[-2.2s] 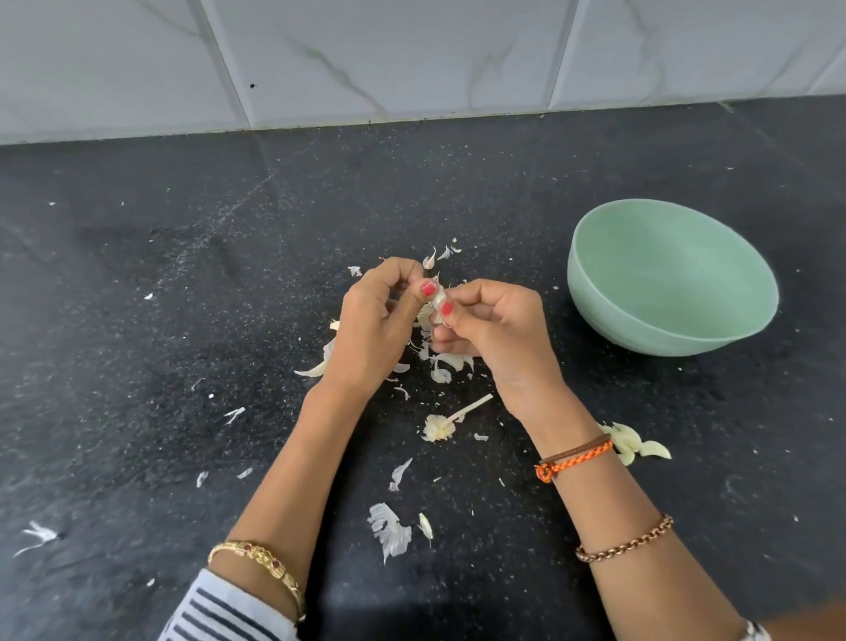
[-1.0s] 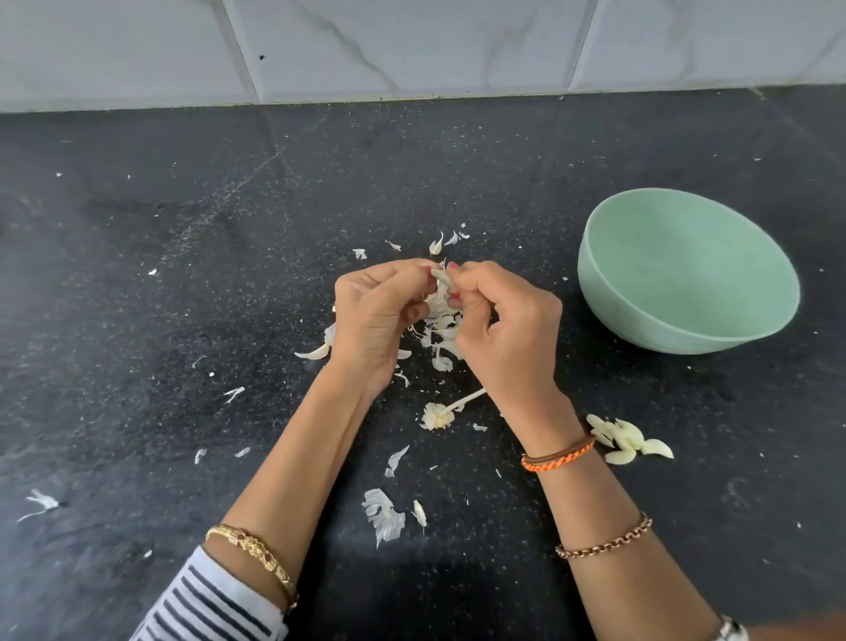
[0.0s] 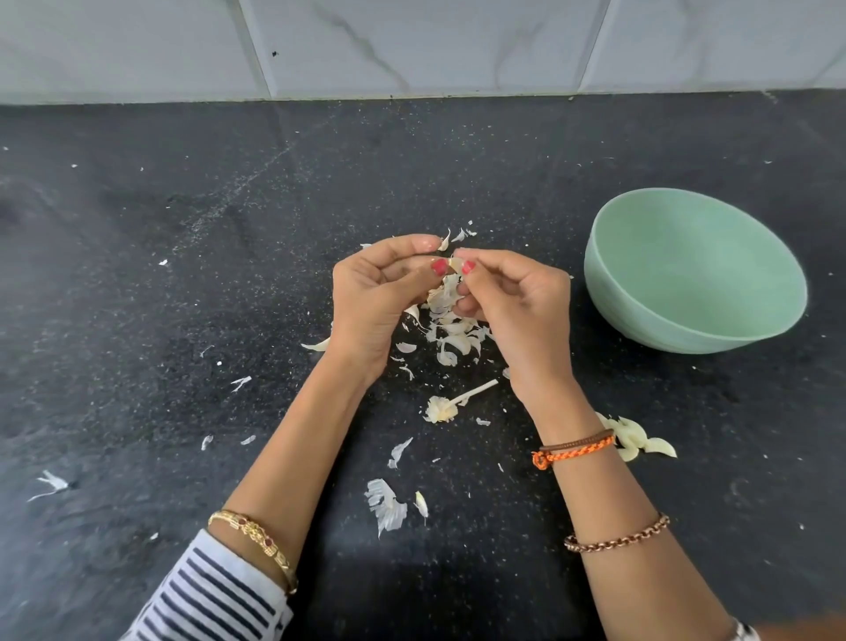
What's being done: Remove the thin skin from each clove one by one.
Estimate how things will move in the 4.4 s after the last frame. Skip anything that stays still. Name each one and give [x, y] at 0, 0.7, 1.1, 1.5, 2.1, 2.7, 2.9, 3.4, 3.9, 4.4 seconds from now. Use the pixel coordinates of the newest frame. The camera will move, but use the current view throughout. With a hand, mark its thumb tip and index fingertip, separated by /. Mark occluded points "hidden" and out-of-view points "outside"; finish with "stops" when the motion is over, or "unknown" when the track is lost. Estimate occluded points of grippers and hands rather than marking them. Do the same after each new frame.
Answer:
garlic clove: [455, 266] [454, 282] [451, 276] [450, 283] [454, 263] [454, 281] [453, 288] [458, 287] [461, 278] [461, 265]
left hand: [443, 268]/[440, 246] [450, 287]/[439, 281] [442, 287]/[414, 286] [441, 293]/[420, 292] [449, 258]/[452, 263] [452, 267]/[445, 270] [449, 272]/[442, 278] [442, 270]/[443, 280] [447, 261]/[450, 278] [447, 261]/[458, 258]
right hand: [465, 264]/[454, 245] [469, 279]/[453, 262] [466, 274]/[451, 261] [457, 279]/[444, 271] [457, 266]/[449, 258] [447, 284]/[442, 266] [443, 291]/[440, 275] [451, 287]/[444, 276] [455, 282]/[445, 271] [477, 265]/[460, 254]

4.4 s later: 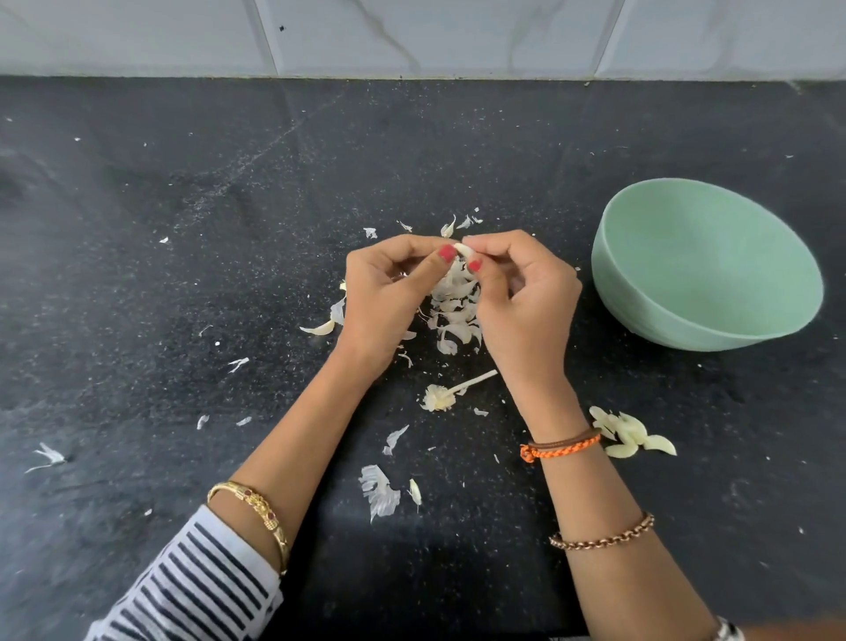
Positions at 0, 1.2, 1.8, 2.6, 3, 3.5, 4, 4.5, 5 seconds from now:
garlic clove: [464, 252] [468, 248] [459, 251] [445, 258] [457, 253] [453, 261] [472, 239] [466, 243] [440, 259]
left hand: [450, 248]/[461, 245] [447, 267]/[444, 272] [453, 249]/[463, 242] [438, 269]/[452, 273] [434, 228]/[443, 267] [440, 253]/[457, 260] [453, 247]/[460, 270] [455, 251]/[455, 240] [426, 242]/[431, 240]
right hand: [481, 253]/[464, 241] [490, 254]/[473, 240] [462, 255]/[463, 227] [472, 263]/[452, 264] [465, 251]/[452, 235] [478, 259]/[459, 245] [480, 243]/[474, 209] [471, 249]/[470, 227] [458, 261]/[443, 256]

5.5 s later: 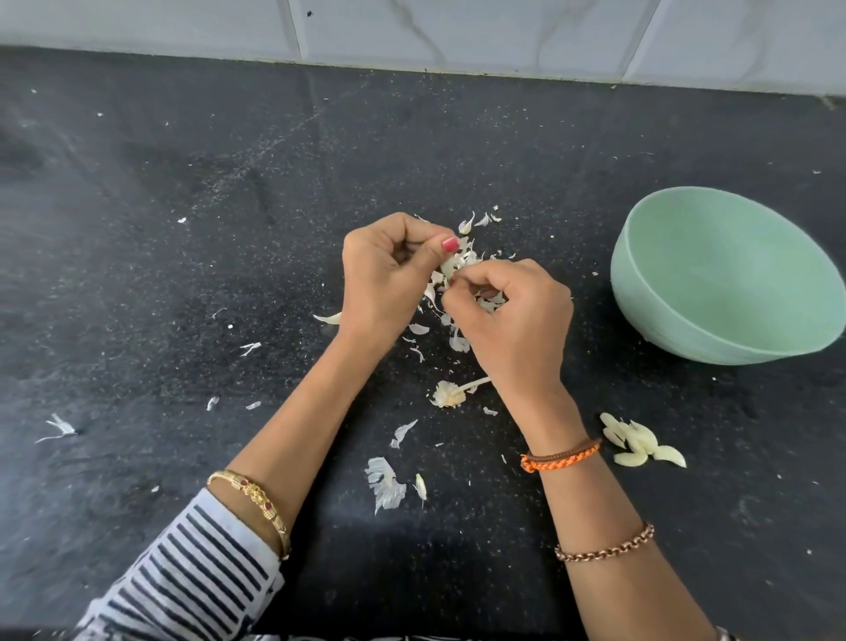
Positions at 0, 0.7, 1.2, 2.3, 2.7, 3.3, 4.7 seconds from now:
garlic clove: [449, 263] [447, 260] [460, 268] [457, 246] [469, 256] [454, 268] [440, 237]
left hand: [453, 232]/[450, 236] [448, 226]/[445, 234] [459, 239]/[460, 242] [441, 228]/[444, 227] [462, 245]/[464, 223] [459, 238]/[458, 246] [429, 216]/[438, 229]
right hand: [454, 272]/[445, 287] [455, 268]/[441, 267] [462, 273]/[455, 291] [463, 254]/[461, 240] [475, 254]/[467, 253] [461, 266]/[455, 279] [476, 250]/[488, 267]

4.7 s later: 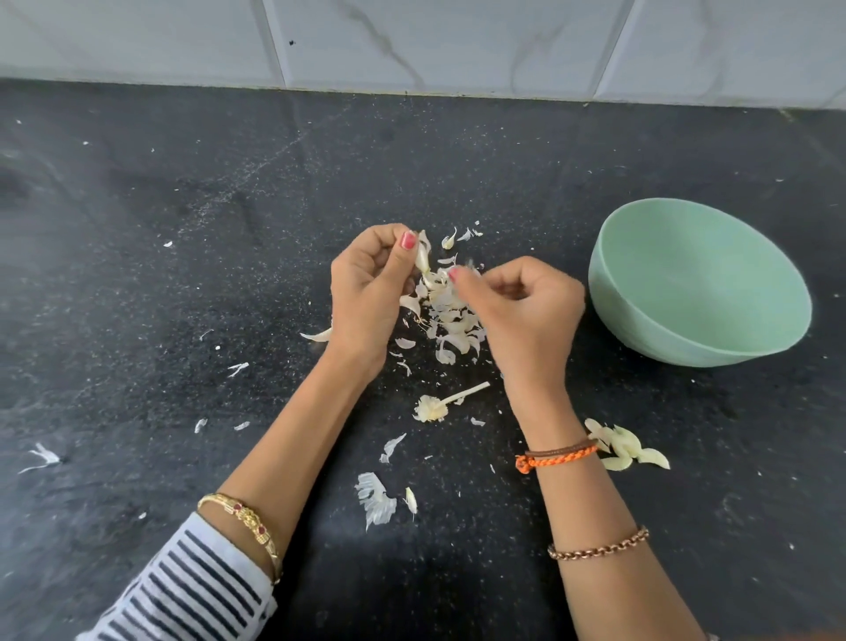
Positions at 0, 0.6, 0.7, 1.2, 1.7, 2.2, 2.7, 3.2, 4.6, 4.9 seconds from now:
garlic clove: [422, 254] [438, 276] [440, 278] [443, 279] [433, 251] [460, 260] [487, 248] [450, 269] [466, 269] [459, 277]
left hand: [411, 233]/[420, 246] [433, 249]/[445, 245] [436, 253]/[448, 247] [441, 253]/[456, 247] [417, 246]/[423, 239] [438, 255]/[449, 261] [414, 229]/[445, 253] [451, 252]/[454, 261] [453, 264]/[465, 259] [446, 276]/[459, 278]
right hand: [457, 264]/[469, 281] [448, 279]/[436, 276] [447, 283]/[438, 281] [473, 269]/[469, 301] [438, 275]/[444, 246] [459, 264]/[452, 266] [481, 254]/[472, 245] [443, 281]/[443, 261] [479, 261]/[469, 255] [478, 264]/[466, 264]

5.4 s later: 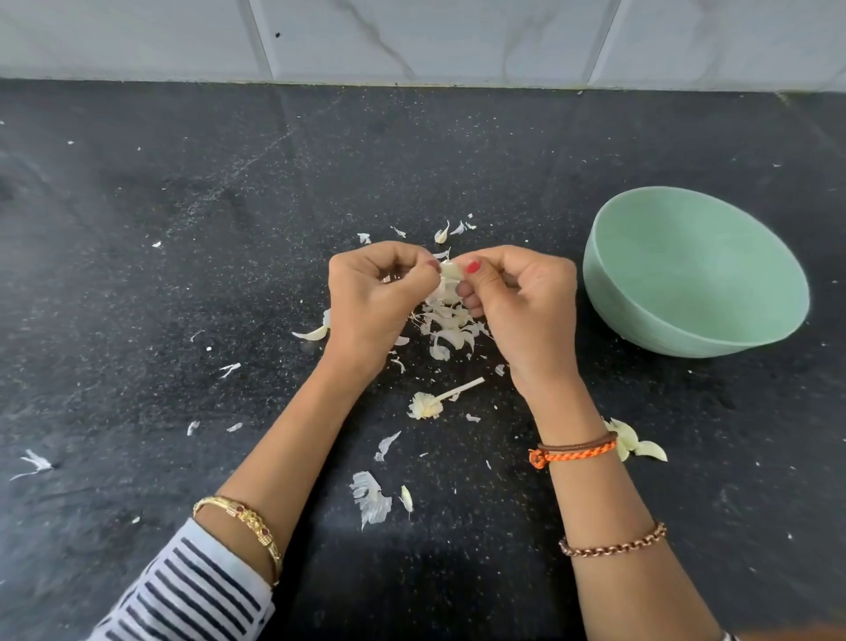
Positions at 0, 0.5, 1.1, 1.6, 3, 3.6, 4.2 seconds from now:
garlic clove: [451, 270] [462, 242] [454, 261] [446, 273] [448, 281] [440, 274] [443, 272]
left hand: [431, 267]/[442, 270] [414, 258]/[416, 274] [442, 252]/[451, 256] [428, 270]/[442, 269] [442, 260]/[445, 275] [431, 243]/[443, 279] [432, 245]/[416, 283]
right hand: [465, 253]/[447, 256] [457, 258]/[458, 221] [449, 266]/[449, 235] [446, 282]/[444, 249] [445, 279]/[439, 279] [442, 289]/[436, 286] [453, 277]/[468, 322]

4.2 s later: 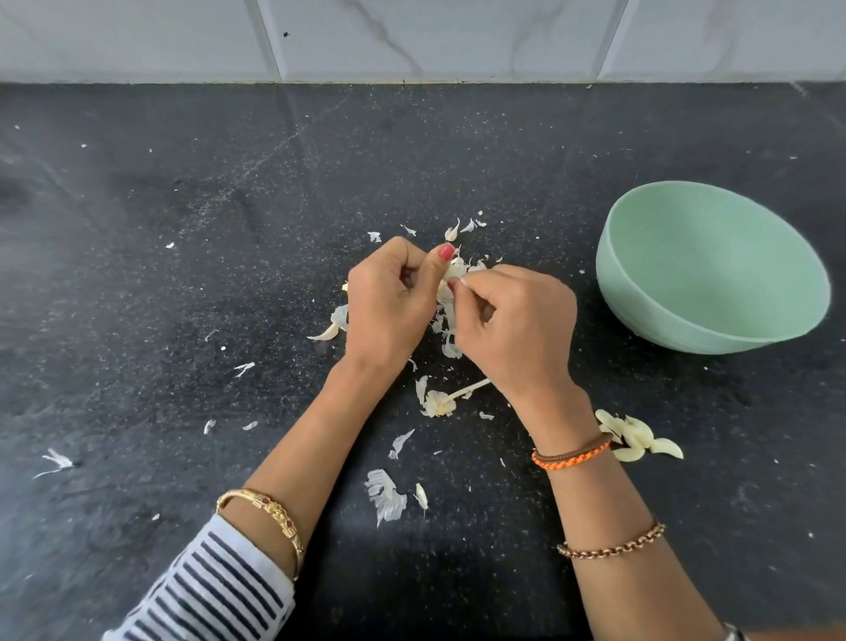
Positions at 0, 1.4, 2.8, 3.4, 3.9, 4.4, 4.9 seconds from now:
garlic clove: [455, 270] [454, 264] [442, 238] [452, 253] [449, 252] [449, 261] [446, 269]
left hand: [443, 242]/[428, 281] [441, 233]/[446, 272] [429, 244]/[433, 223] [439, 247]/[451, 241] [431, 238]/[445, 254] [434, 233]/[441, 279] [432, 232]/[426, 285]
right hand: [465, 275]/[480, 320] [464, 277]/[472, 304] [482, 248]/[476, 246] [461, 257]/[462, 241] [521, 225]/[493, 243] [441, 267]/[448, 266] [454, 262]/[444, 305]

